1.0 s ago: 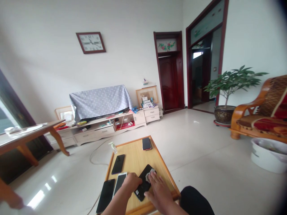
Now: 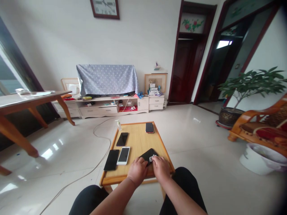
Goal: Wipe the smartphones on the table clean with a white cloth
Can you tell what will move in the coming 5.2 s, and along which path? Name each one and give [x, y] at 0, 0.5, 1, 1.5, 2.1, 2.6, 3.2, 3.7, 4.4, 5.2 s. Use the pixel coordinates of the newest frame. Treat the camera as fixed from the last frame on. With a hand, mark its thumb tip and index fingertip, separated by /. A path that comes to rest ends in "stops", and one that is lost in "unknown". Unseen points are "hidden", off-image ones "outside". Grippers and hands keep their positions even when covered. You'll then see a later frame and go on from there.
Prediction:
white cloth: [152, 158] [149, 158] [141, 162] [137, 161] [137, 161] [139, 163] [150, 153] [140, 156] [136, 166] [143, 161]
left hand: [148, 169]/[149, 167] [140, 168]/[138, 157] [138, 168]/[135, 155] [138, 168]/[134, 155] [136, 166]/[133, 154] [138, 168]/[136, 157] [139, 170]/[137, 159] [139, 170]/[137, 158] [136, 170]/[134, 159] [141, 171]/[137, 161]
right hand: [156, 162]/[152, 161] [149, 161]/[146, 160] [142, 164]/[140, 160] [137, 163]/[135, 160] [135, 164]/[133, 161] [140, 164]/[138, 160] [148, 158]/[147, 155] [141, 158]/[138, 155] [136, 169]/[133, 167] [144, 169]/[140, 162]

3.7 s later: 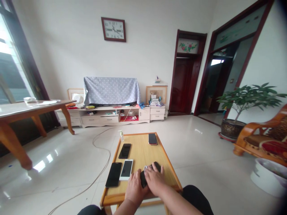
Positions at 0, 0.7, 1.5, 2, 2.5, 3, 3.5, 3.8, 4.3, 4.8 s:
white cloth: [146, 168] [143, 180] [150, 174] hidden hidden hidden [168, 161] [167, 168] [167, 188] [167, 194]
black smartphone: [150, 173] [150, 174] [152, 173] [153, 171] [155, 170] [153, 167] [157, 179] [161, 185] [152, 168] [159, 183]
left hand: [145, 185]/[143, 171] [142, 185]/[140, 172] [148, 186]/[143, 175] [150, 185]/[144, 173] [157, 189]/[147, 175] [157, 185]/[149, 173] [153, 202]/[149, 176] [145, 207]/[150, 175] [144, 168]/[141, 160] [154, 171]/[152, 160]
right hand: [148, 171]/[145, 167] [143, 184]/[139, 181] [151, 183]/[147, 176] unknown

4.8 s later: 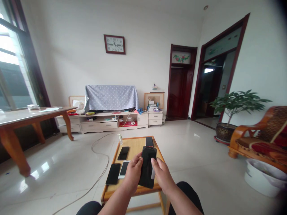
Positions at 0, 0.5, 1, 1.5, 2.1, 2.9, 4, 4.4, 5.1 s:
white cloth: [153, 173] [160, 161] [156, 159] [144, 166] [148, 164] [147, 158] [137, 161] [136, 160] [141, 162]
black smartphone: [148, 167] [153, 162] [151, 166] [150, 165] [144, 166] [143, 162] [143, 158] stops
left hand: [144, 157]/[144, 152] [159, 178]/[146, 155] [148, 181]/[144, 161] [147, 181]/[143, 164] [145, 173]/[142, 164] [141, 171]/[137, 159] [137, 167]/[135, 158] [138, 166]/[135, 157] [139, 167]/[134, 156]
right hand: [153, 159]/[152, 166] [162, 150]/[159, 154] [159, 155]/[157, 158] [148, 170]/[144, 166] [148, 168]/[147, 165] [147, 161]/[147, 158] [139, 163]/[136, 160] [138, 162]/[135, 159] [142, 165]/[139, 165]

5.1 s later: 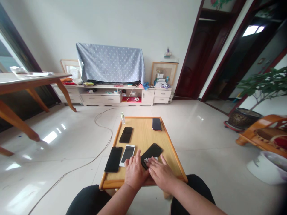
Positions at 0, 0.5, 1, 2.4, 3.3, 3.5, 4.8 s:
white cloth: [150, 161] [146, 152] [150, 145] [153, 148] [145, 152] [140, 159] [146, 155]
left hand: [146, 166]/[140, 150] [145, 166]/[142, 153] [148, 167]/[142, 153] [146, 173]/[140, 159] [144, 171]/[138, 156] [143, 168]/[138, 155] [145, 167]/[140, 154]
right hand: [151, 167]/[146, 162] [147, 158]/[144, 152] [149, 152]/[146, 147] [151, 156]/[152, 149] [146, 160]/[145, 153] [142, 165]/[138, 159] [147, 162]/[144, 156]

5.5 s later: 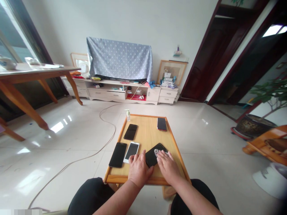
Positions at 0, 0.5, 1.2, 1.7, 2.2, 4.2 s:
white cloth: [157, 152] [154, 145] [164, 156] [168, 155] [171, 165] [160, 135]
black smartphone: [156, 155] [153, 155] [155, 155] [155, 155] [154, 157] [162, 124]
left hand: [151, 167]/[146, 151] [152, 167]/[147, 153] [151, 167]/[148, 157] [152, 165]/[148, 157] [150, 163]/[148, 155] [149, 159]/[148, 154]
right hand: [159, 159]/[156, 153] [155, 151]/[151, 146] [171, 158]/[167, 156] [165, 146]/[166, 151] [169, 160]/[172, 160] [160, 131]/[161, 133]

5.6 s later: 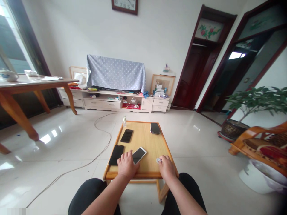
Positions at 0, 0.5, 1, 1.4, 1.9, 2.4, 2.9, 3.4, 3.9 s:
white cloth: [159, 161] [152, 156] [144, 157] [142, 155] [146, 149] [143, 154] [138, 154] [144, 154] [146, 153]
white smartphone: [137, 156] [144, 159] [144, 158] [144, 158] [143, 159] [142, 159] [146, 156] [144, 158] [144, 158]
left hand: [137, 163]/[132, 151] [142, 167]/[137, 155] [141, 165]/[137, 159] [140, 165]/[137, 159] [140, 166]/[136, 159] [139, 164]/[136, 160] [136, 164]/[136, 160] [141, 165]/[137, 159] [143, 164]/[138, 159]
right hand: [161, 161]/[160, 161] [155, 156]/[152, 155] [144, 161]/[141, 157] [142, 160]/[140, 155] [142, 153]/[142, 152] [141, 160]/[142, 153] [135, 162]/[134, 156] [143, 161]/[142, 154] [144, 161]/[143, 153]

